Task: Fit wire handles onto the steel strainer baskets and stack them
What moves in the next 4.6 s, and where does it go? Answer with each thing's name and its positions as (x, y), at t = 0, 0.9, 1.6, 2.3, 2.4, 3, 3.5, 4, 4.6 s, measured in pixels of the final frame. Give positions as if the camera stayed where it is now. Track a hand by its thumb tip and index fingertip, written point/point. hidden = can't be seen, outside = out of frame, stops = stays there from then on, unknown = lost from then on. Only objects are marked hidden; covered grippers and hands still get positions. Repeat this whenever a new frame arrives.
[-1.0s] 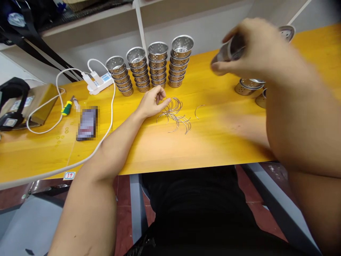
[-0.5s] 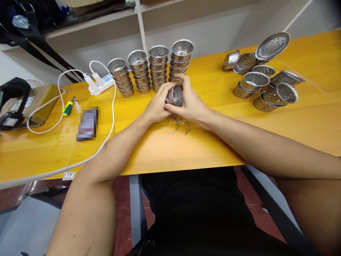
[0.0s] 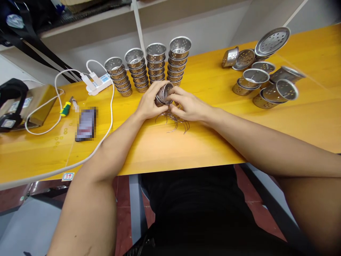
perforated steel strainer basket: (165, 92) (165, 91) (171, 95) (191, 78) stops
perforated steel strainer basket: (160, 99) (160, 97) (163, 101) (163, 92) (163, 92) (166, 94) (166, 95) (168, 94) (201, 67)
left hand: (170, 109)/(170, 83) (172, 104)/(168, 80) (174, 110)/(171, 85) (171, 105)/(160, 79) (171, 103)/(160, 78) (173, 108)/(168, 85) (173, 107)/(168, 85) (172, 109)/(166, 86) (167, 105)/(168, 92)
right hand: (166, 109)/(161, 104) (166, 101)/(171, 96) (168, 109)/(166, 85) (186, 84)/(196, 72) (186, 82)/(196, 74) (166, 108)/(167, 104) (167, 102)/(173, 99) (173, 112)/(170, 93) (194, 72)/(199, 71)

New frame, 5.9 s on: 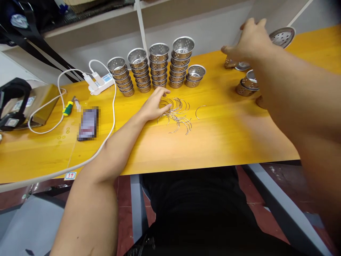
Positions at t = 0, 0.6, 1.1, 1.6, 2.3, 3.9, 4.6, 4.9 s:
perforated steel strainer basket: (230, 62) (223, 57) (172, 100) (174, 98) (175, 99) (203, 64) stops
perforated steel strainer basket: (244, 65) (244, 65) (244, 65) (244, 65) (244, 65) (244, 65) (244, 65) (229, 71)
left hand: (168, 107)/(170, 95) (168, 106)/(170, 94) (176, 113)/(173, 85) (175, 112)/(173, 84) (176, 110)/(175, 92) (171, 107)/(171, 90) stops
right hand: (216, 59)/(244, 31) (216, 63)/(218, 53) (178, 108)/(175, 104) (172, 105)/(168, 100) (167, 106)/(180, 105) (192, 73)/(198, 63) (233, 12)/(234, 41) unknown

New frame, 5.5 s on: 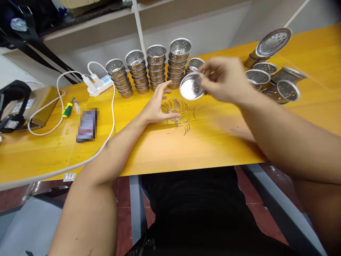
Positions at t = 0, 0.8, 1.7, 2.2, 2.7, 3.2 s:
perforated steel strainer basket: (192, 86) (168, 100) (171, 98) (167, 97) (193, 79) (199, 59)
left hand: (177, 117)/(172, 83) (174, 108)/(172, 91) (177, 107)/(174, 86) (174, 108)/(166, 86) (177, 111)/(175, 90) (170, 107)/(171, 94)
right hand: (195, 81)/(193, 77) (165, 109)/(171, 109) (166, 106)/(177, 103) (179, 115)/(183, 107) (181, 92)/(187, 72) (188, 69)/(194, 51)

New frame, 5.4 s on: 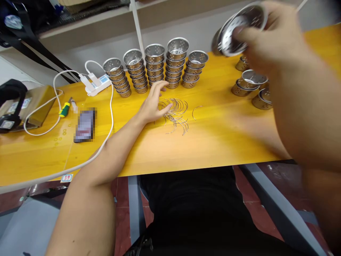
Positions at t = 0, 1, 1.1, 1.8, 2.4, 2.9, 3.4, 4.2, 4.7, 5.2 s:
perforated steel strainer basket: (244, 28) (168, 97) (169, 97) (169, 95) (169, 96) (186, 73) (202, 51) (199, 53) stops
perforated steel strainer basket: (224, 41) (162, 104) (163, 104) (163, 102) (162, 102) (166, 101) (165, 102) (165, 101) (167, 103) (168, 100)
left hand: (172, 107)/(169, 84) (175, 110)/(172, 86) (176, 110)/(173, 83) (177, 107)/(170, 86) (176, 108)/(167, 88) (172, 117)/(167, 84) (175, 114)/(167, 87) (174, 112)/(167, 86) (170, 114)/(171, 92) (175, 112)/(172, 90)
right hand: (230, 36)/(230, 21) (164, 113)/(168, 107) (164, 114)/(167, 106) (166, 108)/(172, 102) (171, 112)/(169, 84) unknown

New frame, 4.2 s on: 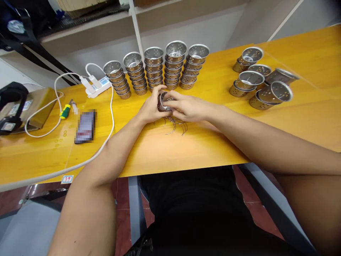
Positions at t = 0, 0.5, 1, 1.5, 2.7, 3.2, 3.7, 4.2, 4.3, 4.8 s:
perforated steel strainer basket: (165, 102) (167, 103) (168, 101) (157, 91) (208, 31) (202, 45) stops
perforated steel strainer basket: (251, 56) (251, 56) (251, 56) (251, 56) (251, 56) (251, 56) (251, 56) (243, 40) (242, 37) (181, 98)
perforated steel strainer basket: (240, 65) (240, 65) (240, 65) (240, 65) (240, 65) (240, 65) (240, 65) (236, 49) (235, 45) (171, 104)
left hand: (174, 113)/(166, 87) (169, 114)/(171, 93) (175, 113)/(171, 91) (166, 99)/(154, 82) (166, 104)/(168, 91) (166, 107)/(170, 96) (166, 107)/(169, 96) (166, 107)/(169, 96) (167, 107)/(170, 96) (179, 116)/(176, 84)
right hand: (170, 113)/(162, 110) (171, 116)/(169, 108) (170, 109)/(173, 106) (174, 114)/(176, 108) (202, 38)/(204, 30) (193, 55)/(197, 41) (225, 14)/(227, 28) unknown

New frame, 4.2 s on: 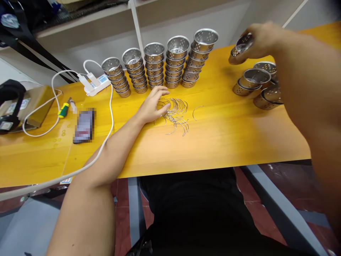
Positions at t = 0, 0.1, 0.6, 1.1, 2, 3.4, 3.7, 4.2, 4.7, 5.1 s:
perforated steel strainer basket: (254, 35) (254, 30) (181, 98) (172, 99) (169, 96) (211, 81) (209, 77) (212, 77) stops
perforated steel strainer basket: (242, 45) (242, 41) (171, 104) (164, 104) (162, 101) (157, 92) (163, 96) (171, 100) stops
left hand: (166, 106)/(170, 95) (167, 106)/(170, 94) (179, 116)/(177, 82) (176, 114)/(173, 90) (175, 111)/(170, 86) (165, 96)/(158, 82) (172, 109)/(163, 85) (177, 111)/(170, 91) (178, 114)/(172, 90) (177, 115)/(174, 90)

